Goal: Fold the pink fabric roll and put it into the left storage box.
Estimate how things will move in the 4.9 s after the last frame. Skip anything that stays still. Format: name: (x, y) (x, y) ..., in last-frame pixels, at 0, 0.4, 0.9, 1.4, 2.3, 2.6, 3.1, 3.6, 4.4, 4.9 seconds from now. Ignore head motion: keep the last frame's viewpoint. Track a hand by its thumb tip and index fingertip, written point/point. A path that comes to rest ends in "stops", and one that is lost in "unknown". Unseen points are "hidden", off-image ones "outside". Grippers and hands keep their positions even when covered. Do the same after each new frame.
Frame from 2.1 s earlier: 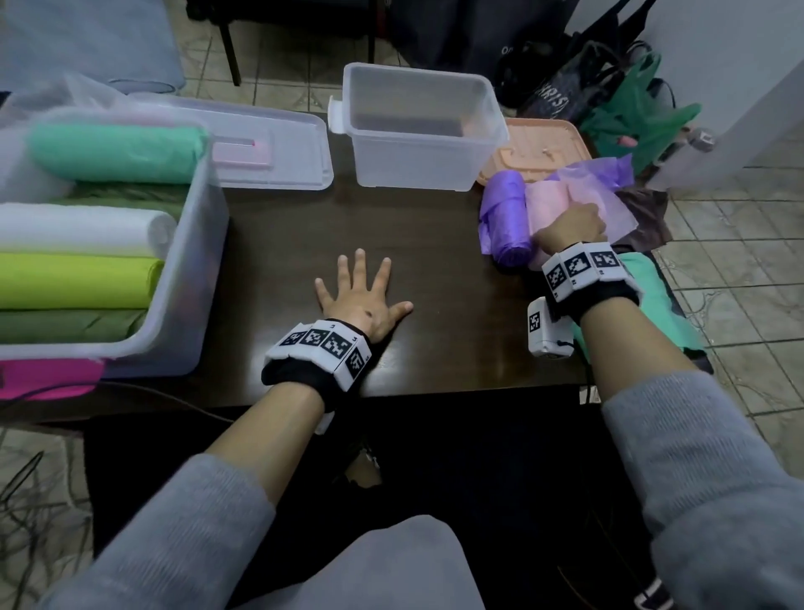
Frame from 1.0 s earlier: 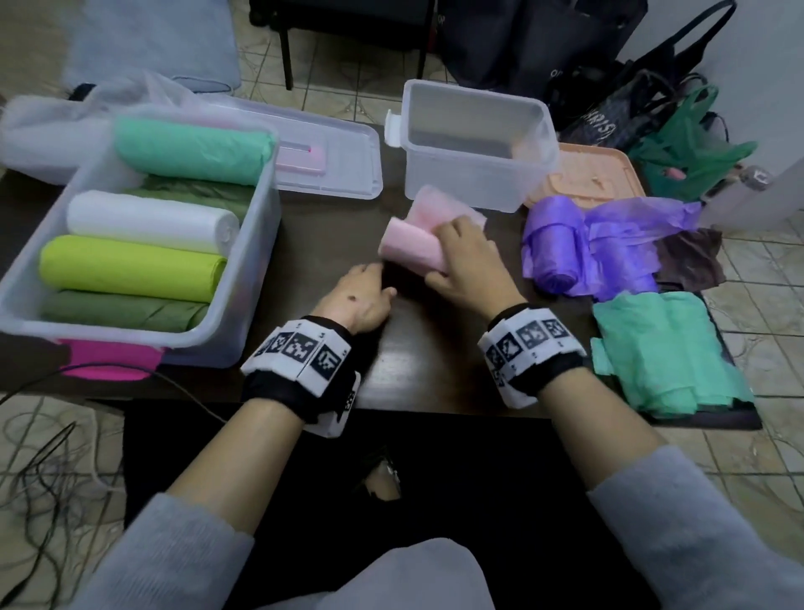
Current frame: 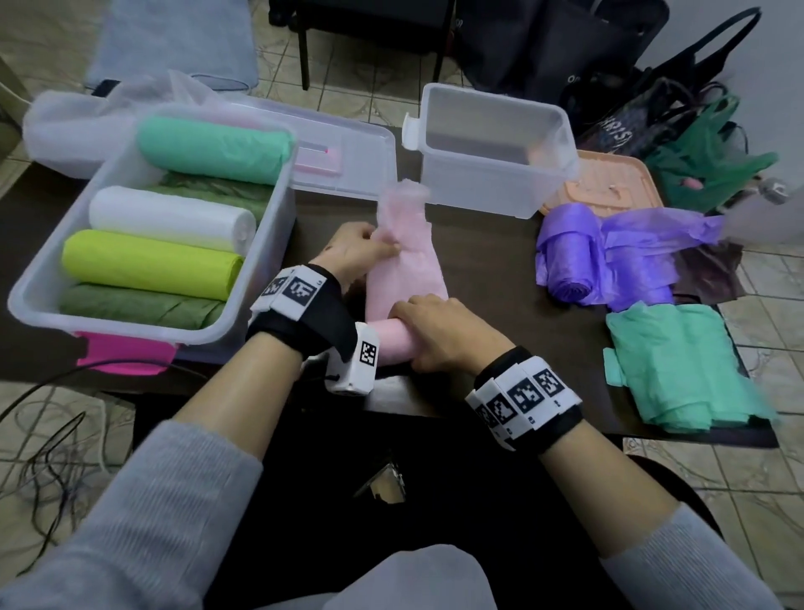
pink fabric roll: (404, 337) (406, 346) (401, 358) (391, 366) (398, 356) (402, 352) (403, 347) (403, 329) (402, 308) (394, 325)
left hand: (400, 249)/(396, 250) (403, 186)/(402, 173) (416, 296)/(414, 263) (413, 302)/(418, 262) (404, 302)/(401, 305) (387, 353)/(400, 323) (385, 366)/(391, 324) (389, 342)/(397, 301) (388, 309)/(395, 296) (394, 324)/(398, 303)
right hand: (410, 353)/(391, 318) (403, 366)/(389, 329) (408, 373)/(393, 342) (397, 381)/(377, 352) (387, 378)/(391, 349) (390, 366)/(400, 323) (418, 369)/(423, 346) (424, 334)/(409, 317) (418, 300)/(412, 283) (412, 319)/(408, 299)

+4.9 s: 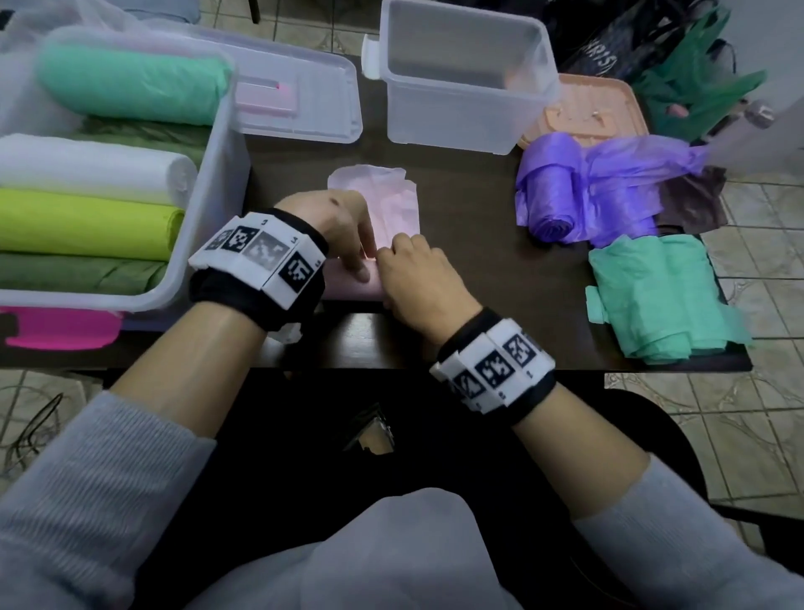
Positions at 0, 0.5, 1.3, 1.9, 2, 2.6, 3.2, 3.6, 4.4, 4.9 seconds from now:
pink fabric roll: (368, 277) (376, 259) (368, 280) (378, 257) (374, 253) (374, 239) (371, 240) (377, 239) (121, 111) (132, 129)
left hand: (367, 276)/(371, 253) (358, 284)/(366, 239) (360, 288)/(369, 264) (357, 255)/(366, 230) (357, 243)/(370, 229) (357, 242)/(363, 211) (352, 242)/(371, 224) (362, 211)/(363, 163) outside/(11, 106) (60, 88)/(12, 117)
right hand: (386, 269)/(381, 248) (379, 264)/(383, 245) (386, 294)/(379, 261) (380, 266)/(380, 227) (385, 245)/(381, 223) (379, 255)/(382, 227) (340, 259)/(377, 230) (347, 234)/(380, 228) (44, 100)/(81, 51) (82, 89)/(84, 60)

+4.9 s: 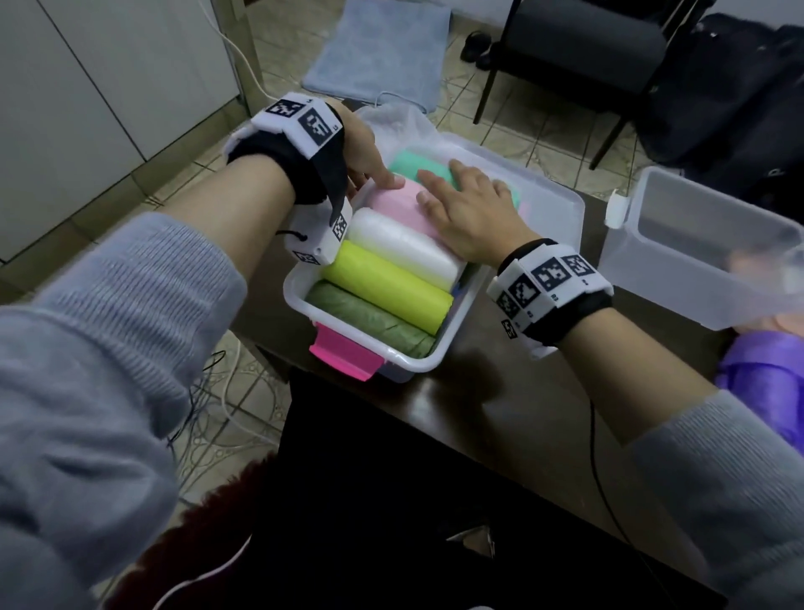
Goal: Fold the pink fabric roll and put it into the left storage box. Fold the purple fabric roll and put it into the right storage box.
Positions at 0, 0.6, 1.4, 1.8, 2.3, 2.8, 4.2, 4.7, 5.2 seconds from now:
small clear storage box: (706, 249) (706, 249) (706, 249) (706, 249) (708, 255) (709, 249) (647, 296) (603, 292) (618, 297)
left hand: (404, 186)/(366, 194) (402, 194)/(362, 181) (416, 181)/(380, 154) (697, 222)/(654, 202) (741, 251)/(681, 264) (701, 268)/(667, 259) (649, 331)/(610, 319) (585, 315)/(567, 296) (747, 428)/(723, 422)
right hand: (423, 193)/(423, 169) (416, 202)/(421, 169) (437, 184)/(453, 148) (603, 327)/(617, 308) (640, 414)/(680, 389) (636, 417)/(678, 390) (638, 418)/(680, 392) (638, 417)/(681, 392) (653, 421)/(678, 391)

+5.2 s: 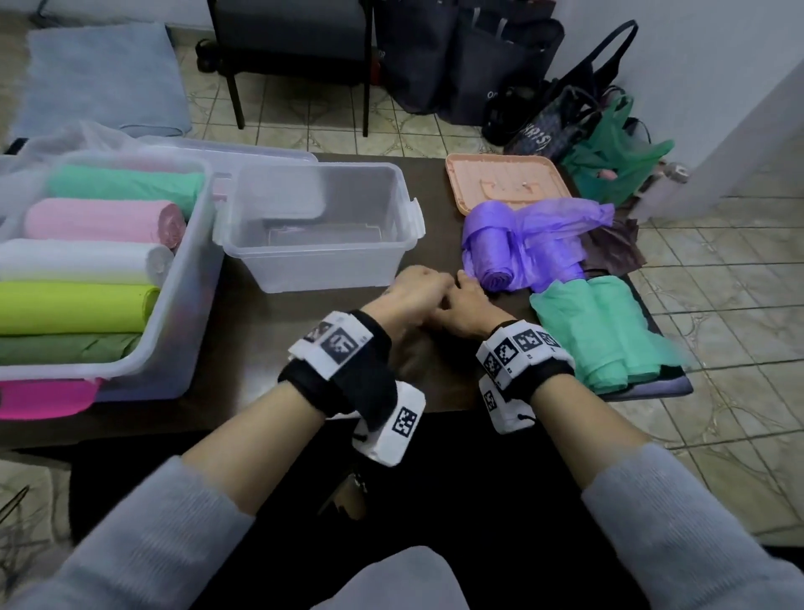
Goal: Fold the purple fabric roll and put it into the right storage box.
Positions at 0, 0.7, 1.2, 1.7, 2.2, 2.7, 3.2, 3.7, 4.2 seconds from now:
purple fabric roll: (490, 247) (477, 258) (454, 297) (462, 303) (452, 328) (455, 347) (455, 358) (451, 362) (443, 363)
left hand: (448, 277)/(445, 283) (435, 339)/(416, 298) (444, 323)/(407, 292) (442, 272)/(430, 285) (451, 267)/(431, 280) (478, 283)/(455, 270) (481, 180)/(462, 156) (469, 310)/(463, 284) (465, 320)/(467, 280)
right hand: (422, 309)/(437, 278) (481, 282)/(499, 259) (473, 334)/(467, 280) (485, 336)/(474, 286) (463, 354)/(460, 306) (470, 363)/(459, 322) (471, 384)/(447, 337) (471, 390)/(454, 343) (458, 391)/(441, 344)

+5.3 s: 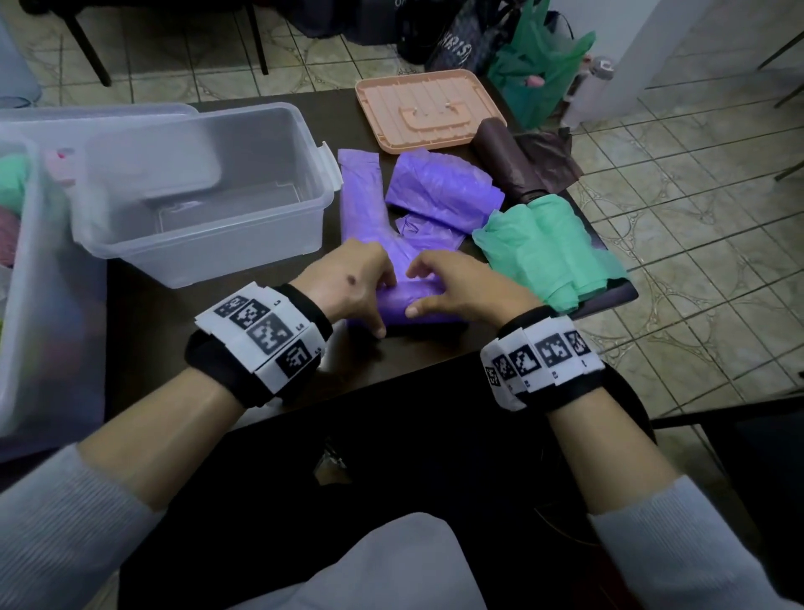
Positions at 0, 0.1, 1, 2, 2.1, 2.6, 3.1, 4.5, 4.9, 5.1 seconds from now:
purple fabric roll: (404, 301) (401, 296) (410, 305) (395, 310) (400, 308) (385, 300) (375, 310) (377, 298) (366, 296) (356, 299)
left hand: (386, 332)/(391, 280) (376, 340)/(382, 293) (370, 331)/(381, 274) (359, 292)/(375, 285) (369, 313)/(374, 286) (359, 307)/(377, 273) (356, 296)/(374, 274) (348, 297)/(361, 267) (348, 291)/(355, 263) (281, 242)/(269, 256)
right hand: (405, 314)/(409, 276) (405, 298)/(405, 265) (404, 312)/(402, 296) (385, 308)/(384, 278) (386, 301)/(389, 287) (383, 290)/(386, 267) (375, 327)/(383, 297) (356, 310)/(371, 257) (353, 328)/(363, 273) (350, 332)/(364, 283)

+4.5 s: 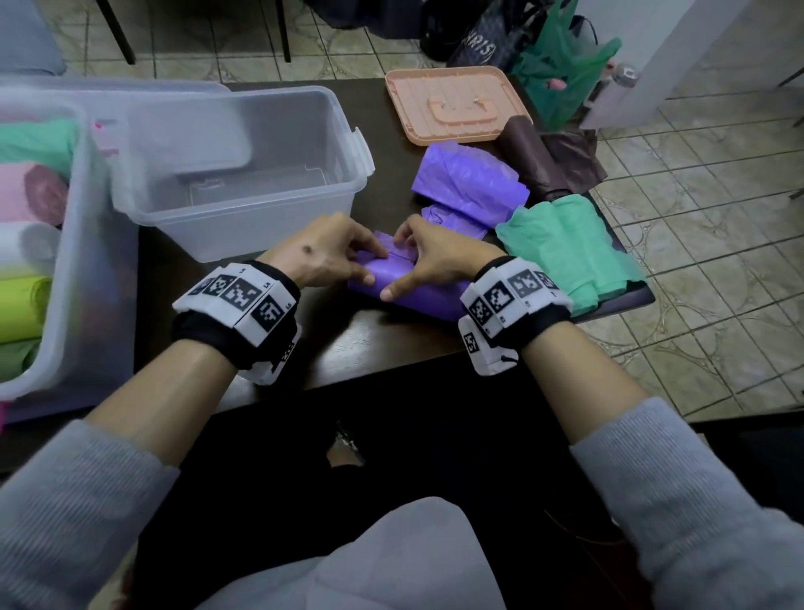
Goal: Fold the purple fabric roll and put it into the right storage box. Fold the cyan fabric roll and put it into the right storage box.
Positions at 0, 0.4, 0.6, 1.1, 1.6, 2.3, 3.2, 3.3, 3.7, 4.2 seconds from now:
purple fabric roll: (404, 283) (393, 281) (383, 282) (351, 277) (221, 173) (234, 238) (244, 230) stops
small clear storage box: (241, 170) (241, 170) (241, 170) (247, 170) (253, 173) (260, 176) (244, 173) (245, 177) (252, 180) (245, 180)
left hand: (373, 282)/(386, 253) (373, 276)/(382, 249) (313, 223)/(298, 236) (125, 191)/(148, 206) (139, 239)/(156, 231) (152, 265)/(168, 252) (117, 215)/(152, 219) (115, 205)/(153, 213) (135, 188)/(145, 220) (464, 291)/(431, 249)
right hand: (382, 294)/(396, 244) (376, 312)/(388, 259) (373, 315)/(388, 269) (343, 294)/(351, 243) (221, 198)/(223, 144) (246, 243)/(236, 209) (359, 158)/(348, 151) (355, 161)/(337, 155) (391, 161)/(398, 154) (539, 237)/(565, 216)

